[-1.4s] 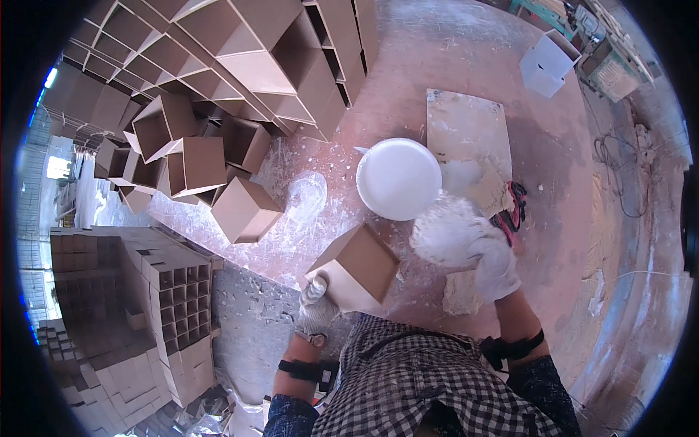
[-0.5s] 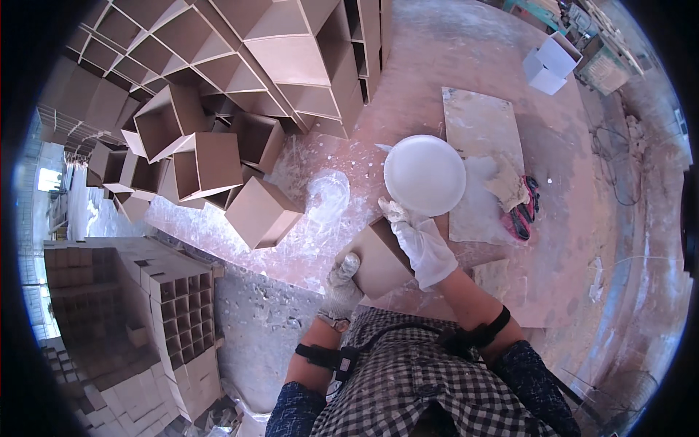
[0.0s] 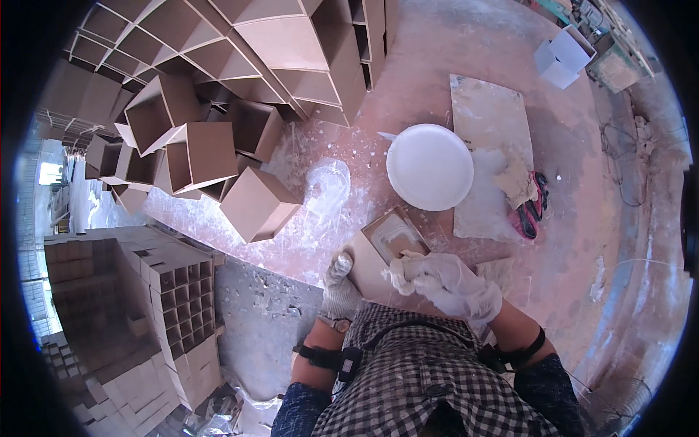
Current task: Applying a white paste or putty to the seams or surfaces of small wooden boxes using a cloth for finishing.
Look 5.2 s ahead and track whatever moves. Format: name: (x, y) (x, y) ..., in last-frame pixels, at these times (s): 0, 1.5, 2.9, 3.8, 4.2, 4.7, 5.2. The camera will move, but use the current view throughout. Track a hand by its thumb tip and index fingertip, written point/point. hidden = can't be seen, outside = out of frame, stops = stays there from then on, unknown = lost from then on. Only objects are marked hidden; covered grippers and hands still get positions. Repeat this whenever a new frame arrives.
small open wooden box: (382, 251) (376, 256) (370, 260) (369, 261) (376, 256) (377, 254) (371, 256)
white paste-soaked cloth: (402, 273) (401, 260) (372, 251) (383, 241) (414, 257) (435, 231) (372, 234)
right hand: (410, 293)/(399, 276) (414, 270)/(405, 250) (370, 263)/(366, 242) (394, 255)/(380, 233) (417, 266)/(416, 254) (447, 238)/(439, 226) (369, 255)/(364, 239)

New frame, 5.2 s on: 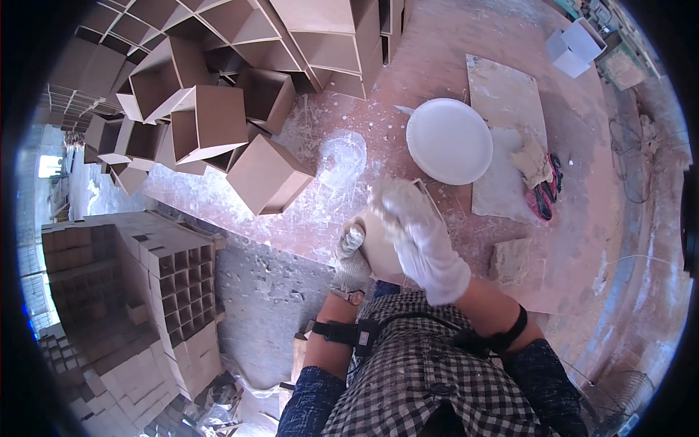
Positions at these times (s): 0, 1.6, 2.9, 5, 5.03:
small open wooden box: (388, 232) (386, 212) (374, 216) (365, 225) (366, 225)
white paste-soaked cloth: (393, 204) (390, 239) (406, 293) (409, 259) (410, 261)
left hand: (356, 230)/(367, 213) (355, 239)/(360, 224) (351, 255)/(366, 239) (361, 277)/(364, 256) (361, 276)/(365, 256)
right hand: (390, 227)/(386, 209) (391, 264)/(400, 228) (417, 316)/(401, 294) (411, 271)/(403, 258) (414, 273)/(404, 260)

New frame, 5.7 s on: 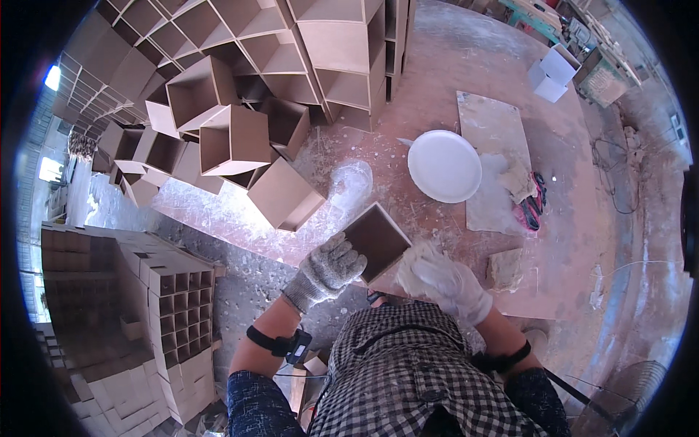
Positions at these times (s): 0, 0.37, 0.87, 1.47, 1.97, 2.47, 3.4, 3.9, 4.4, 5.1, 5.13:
white paste-soaked cloth: (415, 269) (431, 198) (412, 281) (397, 245) (438, 219) (386, 283) (409, 221) (422, 260) (402, 231) (470, 250) (469, 251)
left hand: (352, 274)/(363, 261) (386, 280)/(387, 247) (379, 272)/(381, 254) (340, 253)/(351, 244) (372, 274)/(380, 254) (360, 267)/(373, 250) (363, 266)/(373, 251) (363, 267)/(374, 250) (373, 248)/(377, 232) stops
right hand: (425, 284)/(416, 260) (436, 213)/(427, 193) (419, 292)/(412, 275) (397, 268)/(390, 246) (449, 237)/(436, 220) (391, 302)/(384, 285) (404, 251)/(399, 233) (437, 279)/(425, 267) (399, 250)/(399, 240) (483, 247)/(468, 221) (480, 247)/(465, 223)

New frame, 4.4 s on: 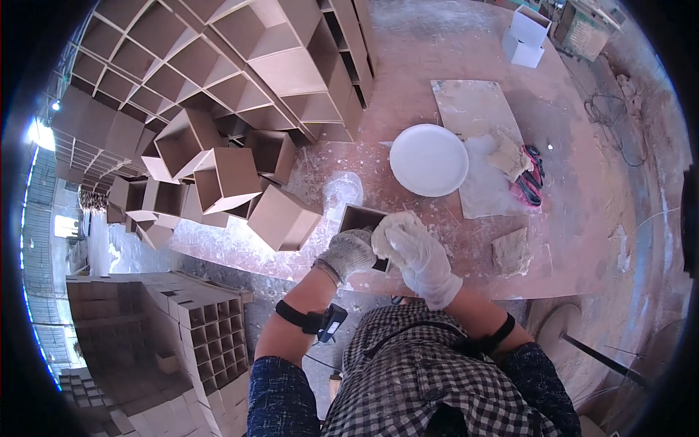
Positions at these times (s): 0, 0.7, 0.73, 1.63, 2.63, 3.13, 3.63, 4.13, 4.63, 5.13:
small open wooden box: (369, 235) (371, 249) (375, 250) (412, 245) (410, 242) (411, 242) (413, 235) (410, 236) stops
white paste-soaked cloth: (391, 234) (462, 240) (461, 241) (458, 209) (435, 170) (444, 171) (444, 160) (427, 229) (423, 199) (404, 195)
left hand: (375, 254)/(377, 237) (378, 253)/(381, 233) (379, 255)/(381, 237) (420, 252)/(416, 231) (424, 247)/(419, 225) (425, 248)/(420, 225) (421, 252)/(416, 229) (421, 247)/(419, 222) (429, 249)/(423, 228) (418, 249)/(418, 226)
right hand: (392, 252)/(389, 242) (473, 235)/(456, 211) (471, 236)/(453, 214) (461, 200)/(448, 185) (436, 172)/(428, 164) (438, 171)/(443, 165) (452, 159)/(443, 152) (441, 232)/(427, 217) (433, 204)/(427, 195) (416, 198)/(413, 190)

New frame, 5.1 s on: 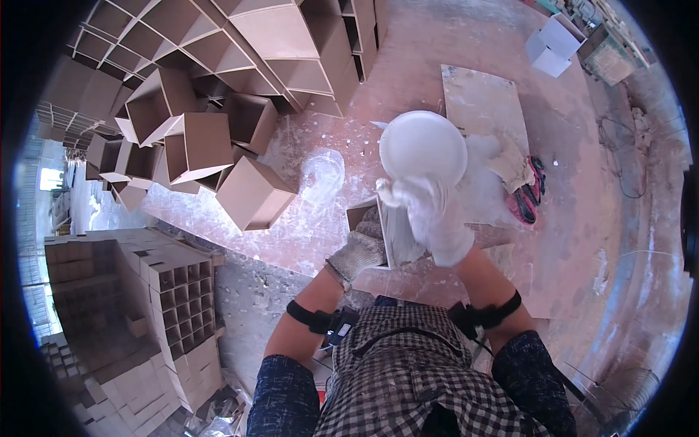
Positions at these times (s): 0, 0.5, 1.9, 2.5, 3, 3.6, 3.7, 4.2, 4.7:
small open wooden box: (388, 231) (398, 227) (391, 242) (389, 248) (390, 242) (388, 245) (384, 244) (383, 255) (384, 240)
white paste-soaked cloth: (390, 191) (423, 187) (409, 206) (410, 287) (398, 265) (436, 208) (422, 212) (426, 287) (418, 249)
left hand: (397, 244)/(400, 218) (398, 239)/(402, 216) (393, 242)/(399, 227) (394, 250)/(396, 228) (407, 238)/(405, 223) (390, 241)/(389, 222) (388, 240)/(387, 220) (385, 249)/(395, 235) (386, 228)/(389, 213)
right hand: (402, 196)/(401, 187) (438, 192)/(429, 182) (418, 211)/(415, 203) (414, 290)/(410, 288) (401, 268)/(395, 263) (451, 220)/(443, 212) (427, 225)/(419, 213) (429, 296)/(424, 286) (417, 255)/(415, 244)

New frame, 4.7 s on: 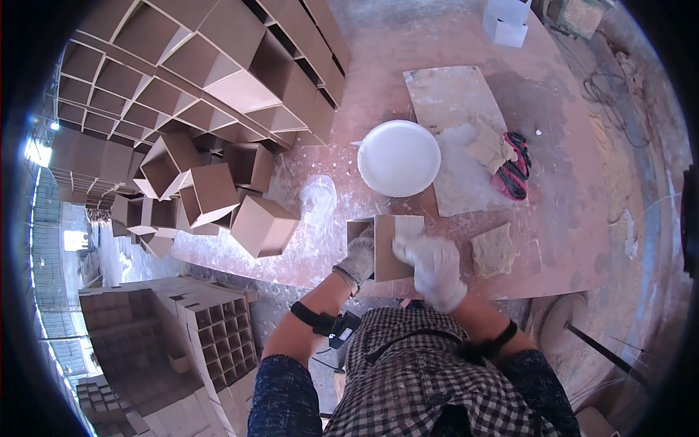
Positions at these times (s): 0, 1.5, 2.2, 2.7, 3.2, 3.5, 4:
small open wooden box: (387, 247) (388, 253) (384, 265) (382, 242) (388, 245) stops
white paste-soaked cloth: (406, 247) (399, 303) (409, 271) (399, 256) (397, 219) (393, 264) (394, 274)
left hand: (385, 235)/(388, 221) (387, 240)/(389, 229) (396, 253)/(412, 242) (387, 234)/(389, 228) (390, 234)/(389, 225) (388, 240)/(392, 226) (395, 250)/(391, 235)
right hand: (407, 253)/(402, 243) (398, 304)/(393, 300) (417, 276)/(409, 273) (406, 249)/(405, 249) (404, 228)/(397, 222) (401, 266)/(392, 260) (400, 277)/(389, 273)

